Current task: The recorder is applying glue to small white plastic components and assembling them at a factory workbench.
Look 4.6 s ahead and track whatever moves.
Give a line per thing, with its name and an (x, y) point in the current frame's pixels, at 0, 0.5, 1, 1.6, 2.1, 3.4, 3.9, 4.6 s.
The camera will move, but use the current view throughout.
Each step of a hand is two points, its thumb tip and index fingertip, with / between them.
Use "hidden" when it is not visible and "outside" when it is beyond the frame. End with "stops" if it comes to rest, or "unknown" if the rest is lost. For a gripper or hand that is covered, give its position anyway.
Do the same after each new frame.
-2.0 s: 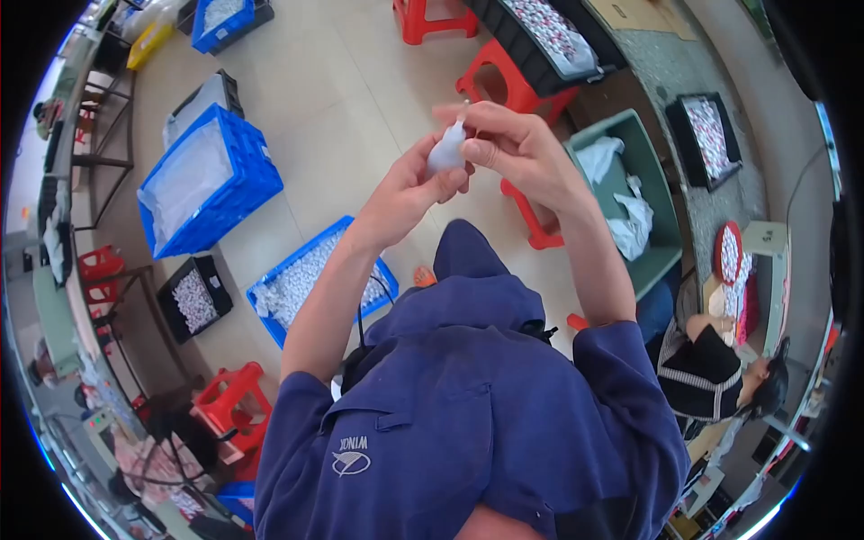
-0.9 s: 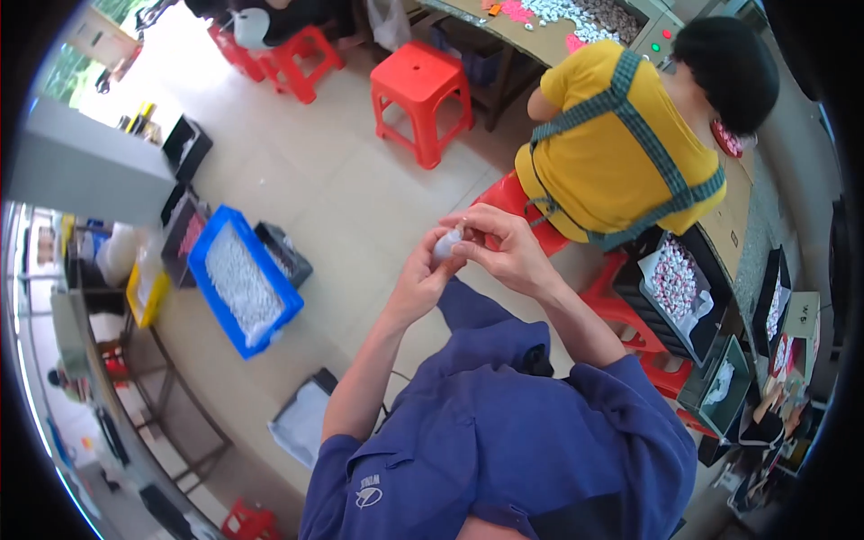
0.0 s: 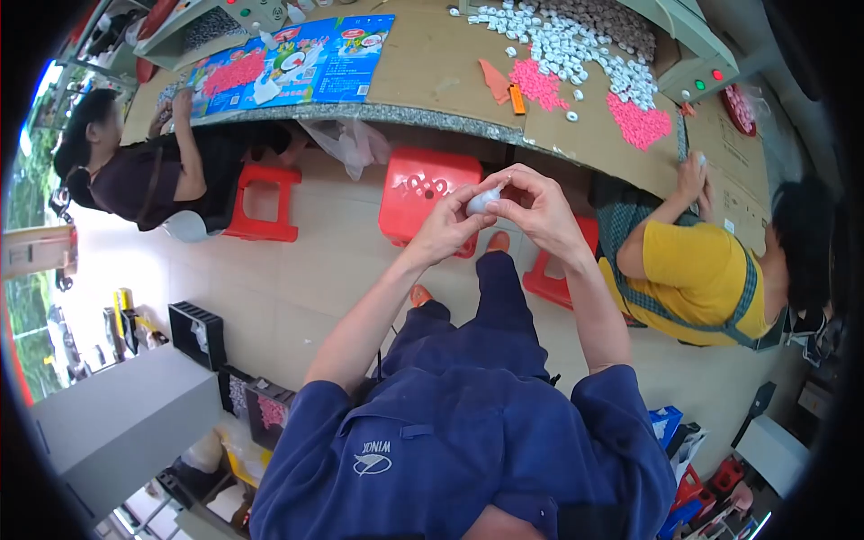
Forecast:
small translucent glue bottle: (482, 202) (408, 70) (416, 57) (412, 54) (412, 54) (412, 54) (412, 54) (421, 61)
white nozzle cap with needle tip: (495, 193) (450, 70) (452, 63) stops
left hand: (494, 214)/(498, 193) (422, 82)/(417, 72) (426, 70)/(422, 58) (331, 270)/(334, 273) (425, 214)/(424, 185) (432, 216)/(425, 209) (407, 182)/(413, 184) (428, 71)/(424, 55)
right hand: (490, 204)/(487, 192) (447, 77)/(452, 70) (452, 74)/(460, 63) (444, 303)/(440, 306) (661, 111)/(664, 112) (518, 109)/(524, 100) (481, 70)/(482, 64) outside

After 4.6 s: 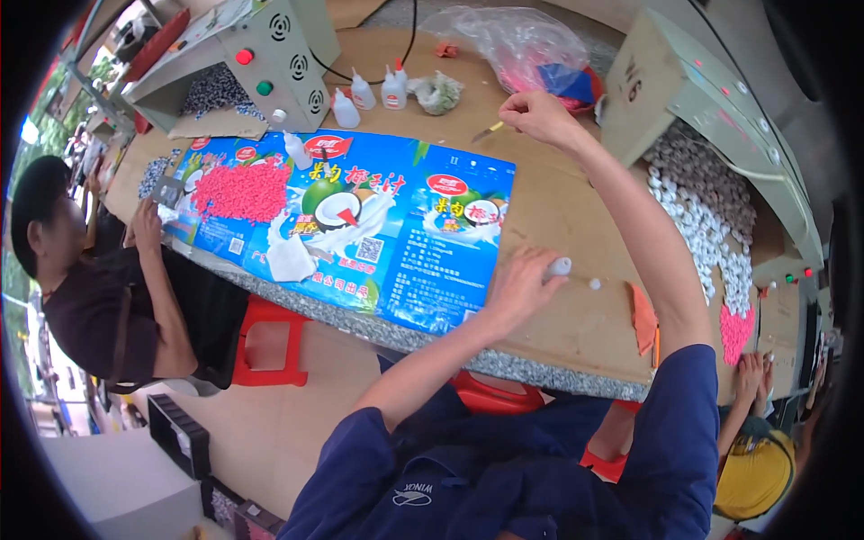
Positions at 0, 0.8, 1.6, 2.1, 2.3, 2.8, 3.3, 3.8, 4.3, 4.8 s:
small translucent glue bottle: (558, 269) (374, 205) (363, 207) (365, 207) (368, 208) (392, 211) (460, 245) (511, 258) stops
white squeeze bottle with nozzle: (297, 151) (297, 151) (297, 151) (297, 151) (305, 140) (423, 176) (501, 218) (539, 249) (546, 259) (536, 252)
left hand: (559, 282)/(556, 253) (395, 211)/(383, 193) (386, 214)/(373, 196) (387, 212)/(372, 193) (389, 213)/(374, 193) (413, 222)/(401, 196) (476, 255)/(463, 223) (520, 271)/(511, 240) (530, 274)/(520, 243) (528, 268)/(519, 239)
right hand: (502, 117)/(504, 118) (347, 110)/(364, 97) (379, 91)/(381, 78) (302, 162)/(318, 130) (311, 150)/(323, 131) (450, 191)/(428, 162) (533, 212)/(502, 193) (572, 231)/(546, 212) (582, 243)/(564, 226) (572, 228)/(572, 222)

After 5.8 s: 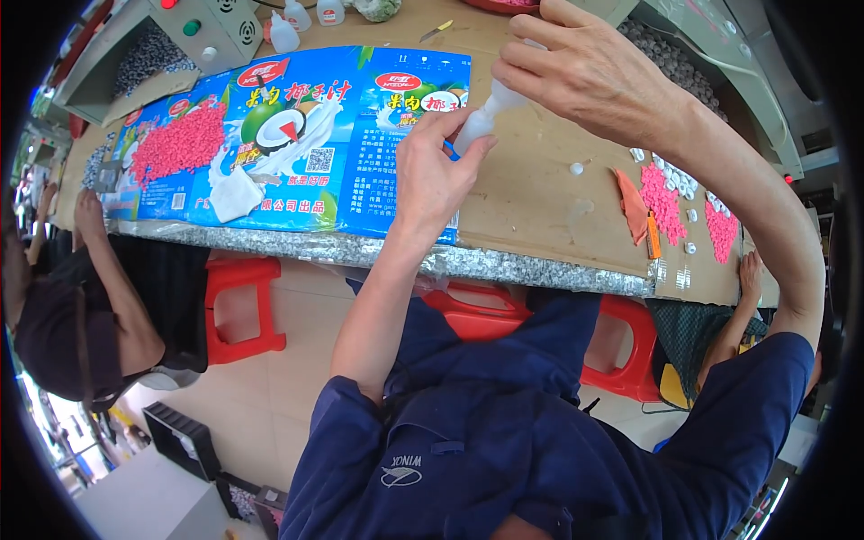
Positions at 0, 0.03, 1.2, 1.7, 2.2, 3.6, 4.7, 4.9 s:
small translucent glue bottle: (474, 131) (474, 131) (474, 127) (477, 124) (480, 120) (467, 119) (447, 104) (422, 98)
white squeeze bottle with nozzle: (506, 92) (506, 91) (509, 86) (520, 85) (526, 82) (517, 76) (508, 61) (469, 50)
left hand: (491, 142)/(473, 112) (490, 141)/(473, 112) (488, 137)/(472, 110) (492, 135)/(475, 109) (496, 130)/(479, 105) (484, 130)/(466, 104) (463, 114)/(448, 89) (437, 105)/(418, 82)
right hand: (546, 89)/(534, 66) (546, 87)/(535, 66) (547, 81)/(542, 62) (554, 87)/(547, 65) (557, 84)/(550, 62) (549, 76)/(550, 59) (531, 81)/(506, 50) (482, 77)/(468, 50)

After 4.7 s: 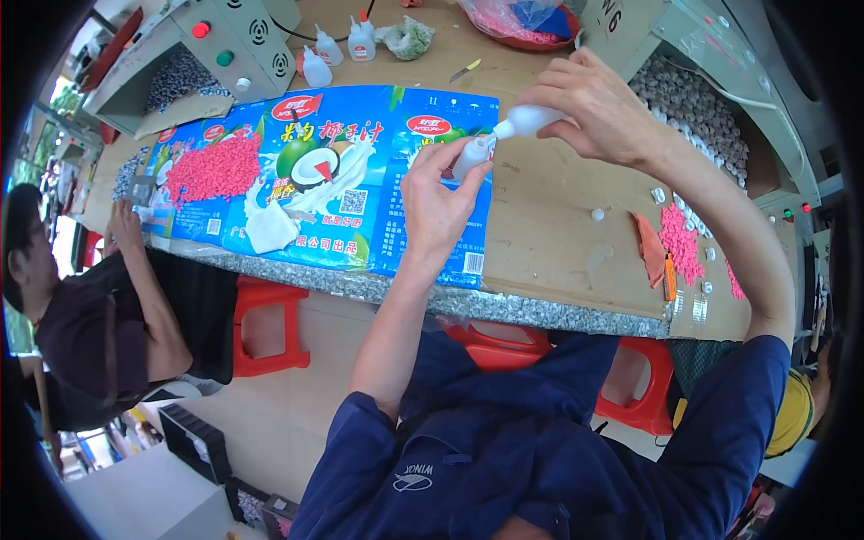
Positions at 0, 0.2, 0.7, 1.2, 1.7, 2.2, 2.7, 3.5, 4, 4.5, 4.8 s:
small translucent glue bottle: (473, 157) (448, 150) (390, 171) (387, 180) (419, 179) (526, 201) (541, 204) (541, 204) (541, 204) (542, 233) (535, 238)
white squeeze bottle with nozzle: (531, 120) (492, 106) (358, 65) (351, 70) stops
white glue bottle with dark label: hidden (362, 29) (362, 29) (362, 29) (476, 125) (598, 281) (575, 279) (540, 276) (569, 258) (595, 243) (587, 252)
small red pointed cap: (363, 15) (363, 15) (363, 15) (363, 15) (487, 106) (624, 274) (573, 295) (465, 192) (438, 198) stops
left hand: (488, 166)/(473, 141) (463, 157)/(445, 133) (407, 178)/(392, 158) (403, 188)/(387, 167) (430, 191)/(413, 170) (532, 214)/(521, 193) (573, 300)/(580, 278) (470, 201)/(468, 188) (523, 220)/(509, 183) (540, 245)/(534, 219) (533, 250)/(528, 224)
right hand: (553, 133)/(529, 103) (506, 128)/(493, 99) (357, 75)/(366, 54) (377, 38)/(379, 22) outside (600, 293)/(609, 269) (564, 317)/(574, 287) (537, 292)/(548, 267) (561, 270)/(567, 247) (594, 253)/(584, 230) (589, 265)/(579, 235)

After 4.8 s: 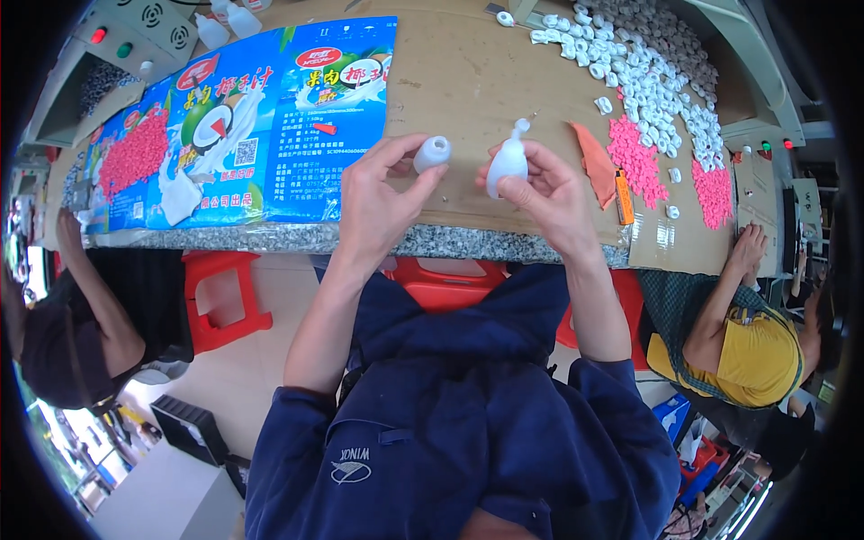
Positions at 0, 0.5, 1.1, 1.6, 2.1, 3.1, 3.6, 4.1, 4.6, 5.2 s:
small translucent glue bottle: (432, 154) (438, 160) (451, 166) (444, 158) (439, 155) (357, 111) (267, 147) (262, 163) (263, 165) (267, 168)
white glue bottle with dark label: (508, 166) (517, 159) (496, 149) (484, 138) (479, 135) (430, 64) outside (276, 2) stops
small red pointed cap: (324, 131) (324, 131) (324, 131) (324, 131) (324, 131) (324, 131) (324, 131) (322, 121) outside outside
left hand: (439, 170)/(430, 140) (445, 171)/(440, 142) (460, 178)/(454, 150) (453, 174)/(446, 143) (448, 171)/(441, 139) (376, 123)/(360, 97) (293, 156)/(276, 138) (285, 172)/(270, 157) (289, 175)/(274, 159) (291, 177)/(278, 160)
right hand: (505, 180)/(494, 146) (510, 179)/(510, 143) (527, 154)/(506, 135) (520, 141)/(504, 123) (516, 139)/(497, 120) (423, 88)/(419, 57) (283, 7)/outside (339, 136)/(344, 116) outside outside

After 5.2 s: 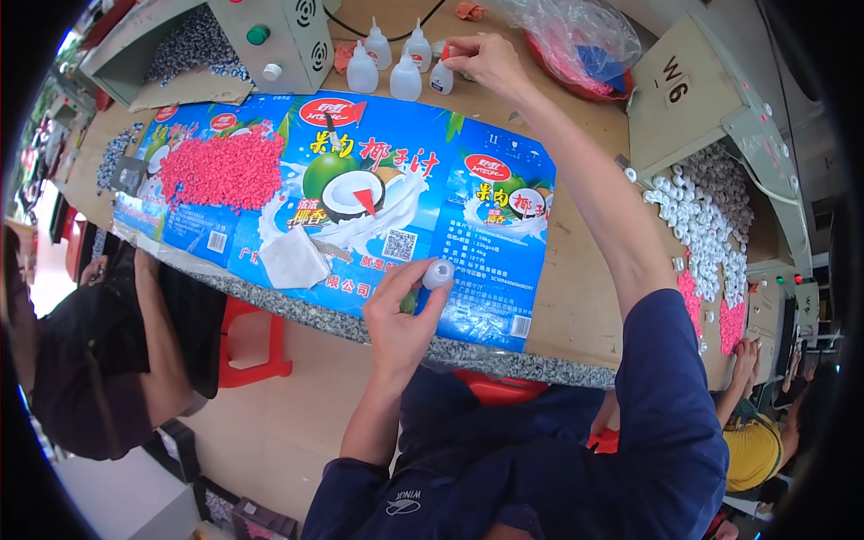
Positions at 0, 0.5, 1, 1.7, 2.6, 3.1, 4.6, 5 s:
small translucent glue bottle: (437, 275) (525, 310) (571, 321) (605, 339) (612, 339) (619, 336) (642, 347) (639, 336)
white nozzle cap with needle tip: (628, 274) (628, 274) (628, 282) (646, 350) (649, 341) (655, 338) (683, 342) (679, 332)
left hand: (444, 284)/(433, 262) (529, 321)/(526, 295) (574, 333)/(569, 308) (606, 354)/(607, 328) (614, 351)/(617, 326) (621, 348)/(625, 323) (640, 356)/(644, 327) (637, 342)/(642, 315)
right hand: (446, 58)/(447, 45) (689, 315)/(693, 305) (617, 281)/(625, 266) (633, 349)/(627, 331) (633, 347)/(637, 322) (631, 348)/(641, 315) (659, 345)/(655, 320) (657, 332)/(652, 310)

